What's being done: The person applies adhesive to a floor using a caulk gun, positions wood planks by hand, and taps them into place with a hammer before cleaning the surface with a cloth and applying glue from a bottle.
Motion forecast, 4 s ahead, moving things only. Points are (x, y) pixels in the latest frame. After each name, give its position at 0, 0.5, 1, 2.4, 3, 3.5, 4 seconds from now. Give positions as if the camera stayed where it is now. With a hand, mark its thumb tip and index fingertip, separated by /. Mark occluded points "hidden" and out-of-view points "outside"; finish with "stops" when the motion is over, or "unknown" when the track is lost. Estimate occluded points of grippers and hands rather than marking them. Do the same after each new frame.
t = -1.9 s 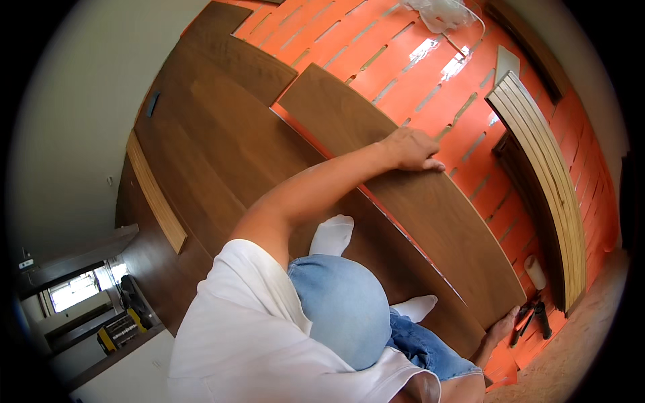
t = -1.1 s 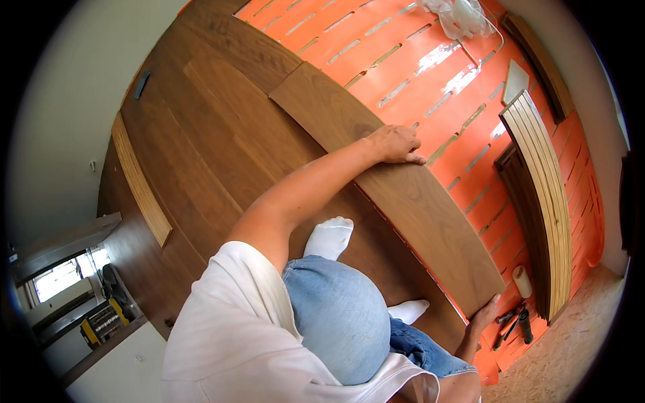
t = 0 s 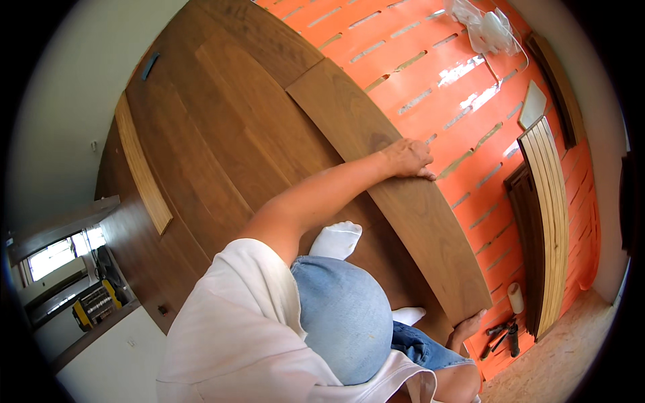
brown wood floor plank: (409, 196) (410, 194) (409, 197) (395, 193) (403, 200) (397, 206) (390, 206)
left hand: (432, 180)/(420, 165) (434, 178)/(420, 164) (432, 179)/(419, 164) (406, 165)/(408, 156) (394, 159)/(403, 147) (382, 152)/(397, 142) (380, 150)/(394, 138)
right hand: (485, 310)/(476, 306) (487, 308)/(479, 304) (485, 310)/(477, 305) (462, 296)/(466, 292) (458, 289)/(455, 293) (471, 320)/(471, 319) (488, 334)/(489, 334)

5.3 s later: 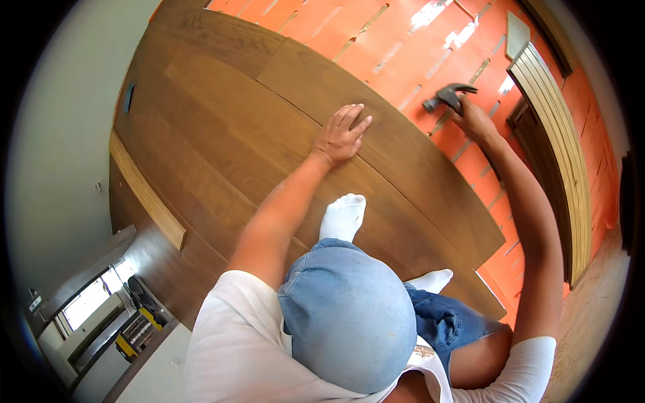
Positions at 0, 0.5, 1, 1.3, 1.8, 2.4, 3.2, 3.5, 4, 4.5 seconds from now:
brown wood floor plank: (395, 151) (389, 150) (390, 146) (385, 143) (386, 141) (389, 145) (385, 142) (383, 135) stops
claw hammer: (460, 108) (431, 95) (425, 92) (423, 85) (428, 91) (481, 138) (469, 136) (436, 81) (411, 51) (403, 60)
left hand: (357, 137)/(370, 119) (360, 137)/(372, 120) (360, 136)/(372, 119) (358, 129)/(366, 114) (349, 120)/(354, 105) (349, 120)/(353, 104) stops
right hand: (457, 116)/(462, 114) (432, 100)/(435, 94) (426, 96)/(428, 89) (418, 94)/(422, 86) (428, 99)/(431, 94) (477, 140)/(481, 136) (468, 140)/(471, 135) (435, 86)/(441, 86) (412, 57)/(415, 54) (406, 67)/(409, 61)

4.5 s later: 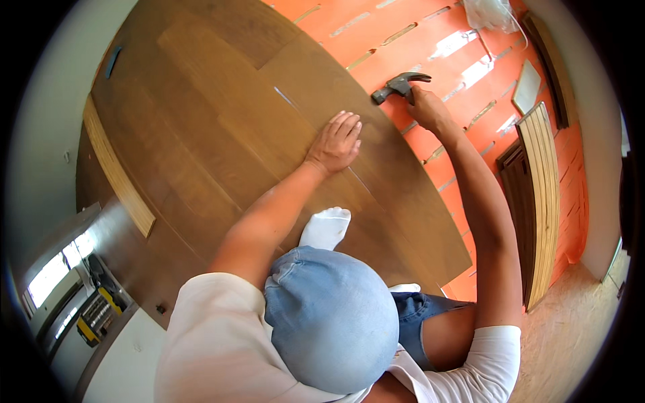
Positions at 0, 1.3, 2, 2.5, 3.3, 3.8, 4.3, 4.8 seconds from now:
brown wood floor plank: (381, 161) (368, 176) (381, 179) (380, 175) (386, 180) (387, 181) (386, 182) (382, 181)
claw hammer: (411, 97) (474, 238) (454, 189) (453, 186) (467, 196) (468, 197) (470, 195) (473, 195)
left hand: (355, 142)/(360, 125) (343, 152)/(348, 140) (384, 138)/(381, 136) (382, 135)/(379, 133) (391, 150)/(394, 146) (385, 153)/(394, 141) (370, 166)/(380, 151) (388, 148)/(388, 141)
right hand: (412, 102)/(415, 98) (468, 234)/(470, 234) (446, 192)/(450, 188) (446, 191)/(449, 186) (463, 199)/(470, 196) (461, 199)/(469, 197) (461, 193)/(470, 189) (476, 237)/(478, 240)

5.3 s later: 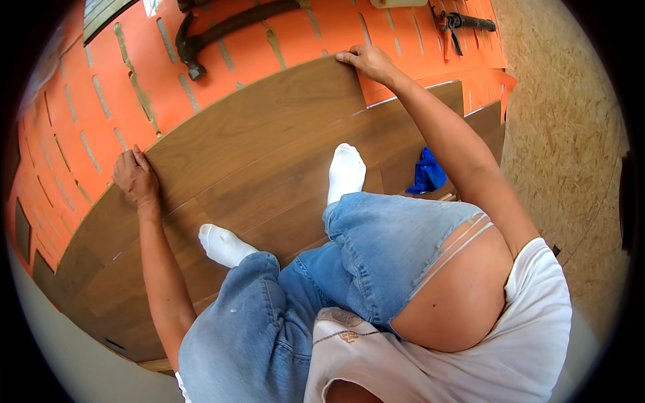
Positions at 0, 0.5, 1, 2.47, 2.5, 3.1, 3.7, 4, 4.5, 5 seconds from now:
brown wood floor plank: (186, 161) (184, 151) (175, 146) (183, 154) (184, 153) (189, 151) (188, 151) (182, 155) (177, 161) (170, 163)
claw hammer: (230, 24) (230, 24) (230, 24) (230, 24) (230, 24) (230, 24) (230, 24) (230, 24) (220, 31) (147, 77)
left hand: (136, 146)/(136, 156) (129, 140)/(129, 146) (129, 126)/(129, 136) (143, 131)/(140, 141) (143, 132)/(140, 141) (144, 135)/(140, 143) (148, 142)/(145, 148) (149, 144)/(145, 146) (151, 143)/(147, 142) (144, 149)/(130, 146)
right hand: (337, 55)/(350, 62) (337, 35)/(350, 41) (351, 13)/(360, 20) (367, 34)/(375, 50) (366, 35)/(375, 51) (368, 34)/(378, 51) (358, 42)/(370, 55) (356, 44)/(372, 58) (255, 15)/(239, 11) (177, 58)/(177, 48)

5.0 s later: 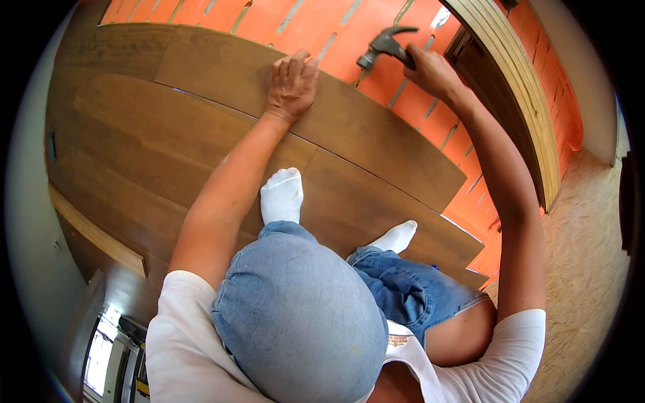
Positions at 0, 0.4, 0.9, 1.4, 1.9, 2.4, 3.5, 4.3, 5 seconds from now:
claw hammer: (405, 57) (385, 38) (370, 47) (366, 47) (364, 46) outside outside (331, 26) outside
left hand: (315, 71)/(317, 57) (317, 74)/(320, 60) (314, 79)/(319, 65) (316, 81)/(319, 67) (316, 82)/(319, 68) (317, 86)/(321, 72) stops
right hand: (409, 66)/(415, 62) (381, 53)/(382, 44) (375, 54)/(377, 42) (375, 61)/(374, 45) (375, 55)/(376, 45) (336, 5)/outside (341, 9)/(345, 3) (338, 33)/(340, 25) outside

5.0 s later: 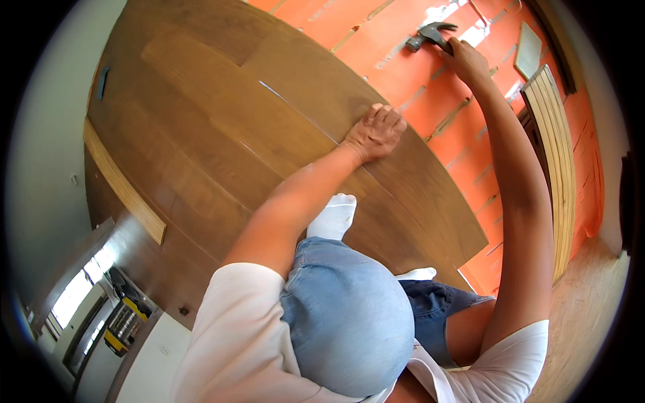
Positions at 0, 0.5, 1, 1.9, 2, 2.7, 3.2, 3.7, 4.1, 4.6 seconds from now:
claw hammer: (446, 47) (457, 56) stops
blue cloth: hidden (439, 324) (439, 324) (444, 281) (444, 276) (349, 156) (253, 83) (299, 167) (262, 118) (216, 80)
left hand: (395, 130)/(400, 123) (386, 128)/(389, 116) (371, 152)/(383, 136) (334, 203)/(347, 185) (312, 209)/(319, 188) (267, 248)/(256, 233) (264, 250)/(251, 236) (265, 256)/(252, 244) (266, 257)/(254, 244) (258, 260)/(249, 250)
right hand: (443, 51)/(451, 48) (499, 150)/(496, 143) (477, 312)/(476, 312) (428, 281)/(447, 269) (431, 278)/(448, 264) (330, 158)/(314, 137) (238, 82)/(225, 71) (328, 148)/(307, 124) (305, 129)/(278, 114) (229, 72)/(216, 59)

